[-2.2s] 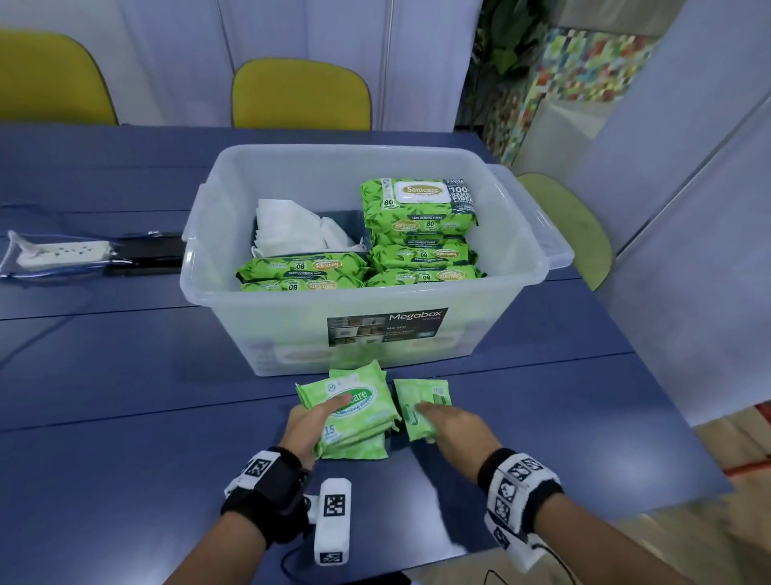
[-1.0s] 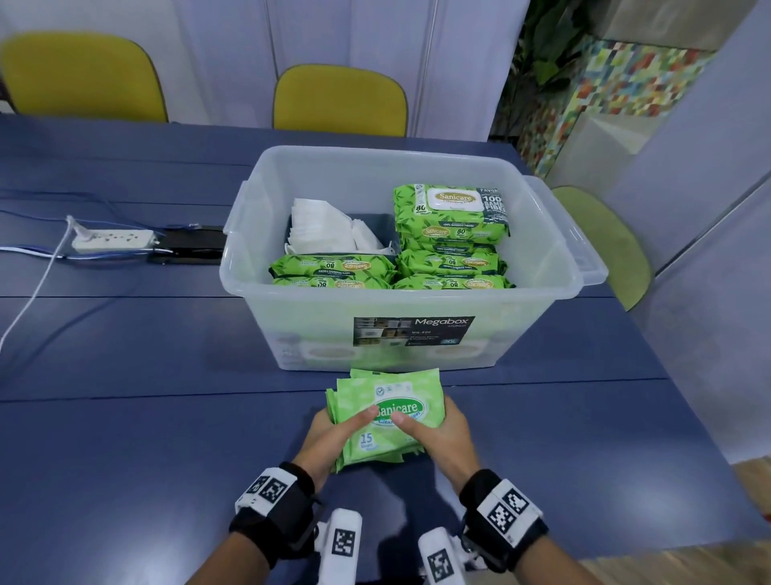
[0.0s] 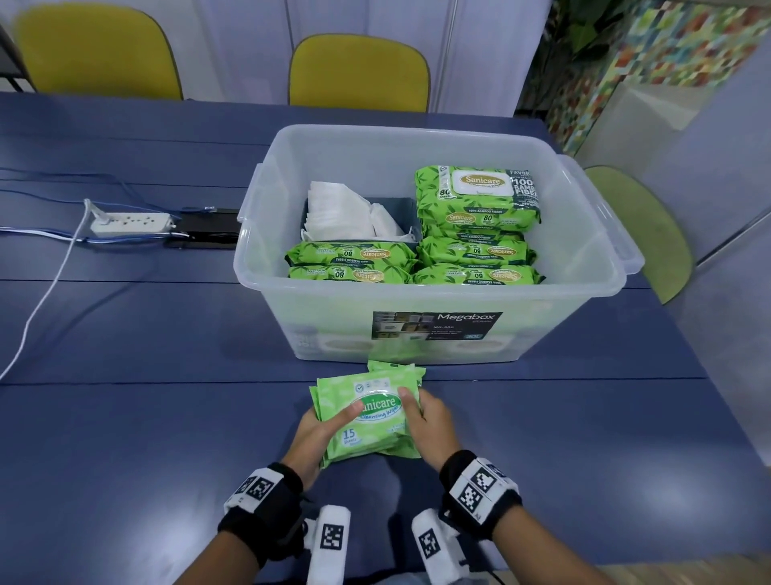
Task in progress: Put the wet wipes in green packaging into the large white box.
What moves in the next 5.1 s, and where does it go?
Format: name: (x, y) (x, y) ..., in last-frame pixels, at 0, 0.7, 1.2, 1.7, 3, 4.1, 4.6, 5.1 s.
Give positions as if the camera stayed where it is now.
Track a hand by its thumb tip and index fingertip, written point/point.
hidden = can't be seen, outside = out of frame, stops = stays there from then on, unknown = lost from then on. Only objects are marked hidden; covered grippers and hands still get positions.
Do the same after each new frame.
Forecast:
stack of small green wet wipe packs: (365, 415) (310, 406) (339, 414) (362, 392) (400, 409) (436, 420) (504, 352) (518, 133)
small green wet wipe pack: (369, 410) (308, 400) (339, 410) hidden hidden hidden hidden hidden
small green wet wipe pack: hidden (391, 409) (419, 398) (407, 419) (407, 396) hidden hidden hidden
left hand: (366, 405)/(365, 395) (303, 405)/(304, 395) (333, 411)/(334, 402) (370, 392)/(379, 386) (395, 416)/(394, 393) (421, 451)/(411, 401) (488, 398)/(481, 303) (539, 76)/(485, 135)
right hand: (396, 386)/(404, 413) (377, 408)/(420, 401) (436, 424)/(432, 400) (453, 438)/(417, 416) (434, 424)/(456, 370) (439, 455)/(454, 412) (528, 409)/(528, 321) (564, 131)/(543, 128)

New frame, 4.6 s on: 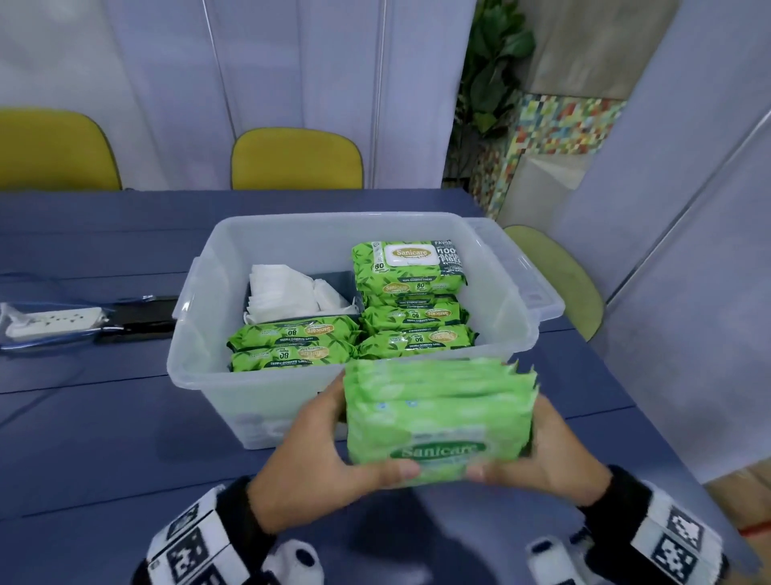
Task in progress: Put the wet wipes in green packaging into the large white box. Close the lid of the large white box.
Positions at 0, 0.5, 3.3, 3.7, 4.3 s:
stack of small green wet wipe packs: (438, 420) (427, 221) (429, 323) stops
left hand: (417, 476)/(403, 382) (429, 184)/(401, 222) unknown
right hand: (462, 476)/(456, 386) (457, 223)/(445, 217) unknown

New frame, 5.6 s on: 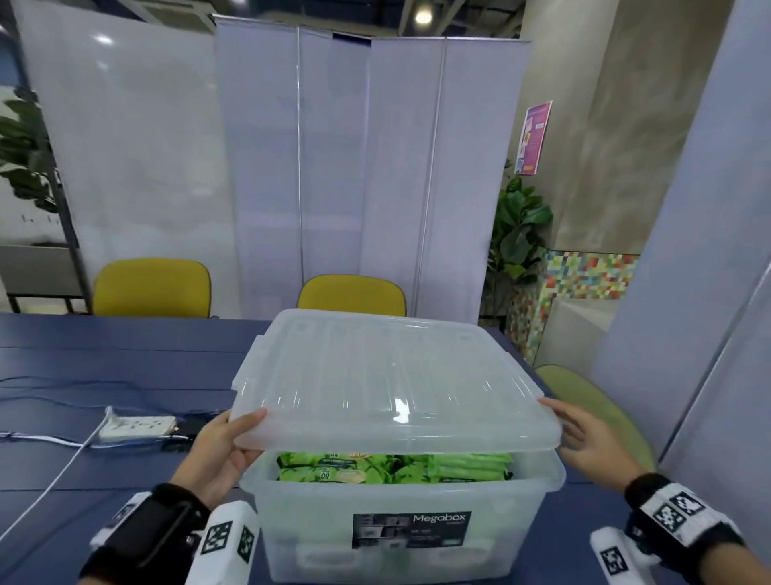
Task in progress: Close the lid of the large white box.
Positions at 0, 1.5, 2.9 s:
translucent white box lid: (395, 380) (394, 414) (402, 418)
left hand: (265, 413)/(275, 405) (276, 423)/(250, 433) (267, 432)/(263, 414)
right hand: (546, 448)/(537, 407) (525, 428)/(533, 439) (534, 429)/(540, 407)

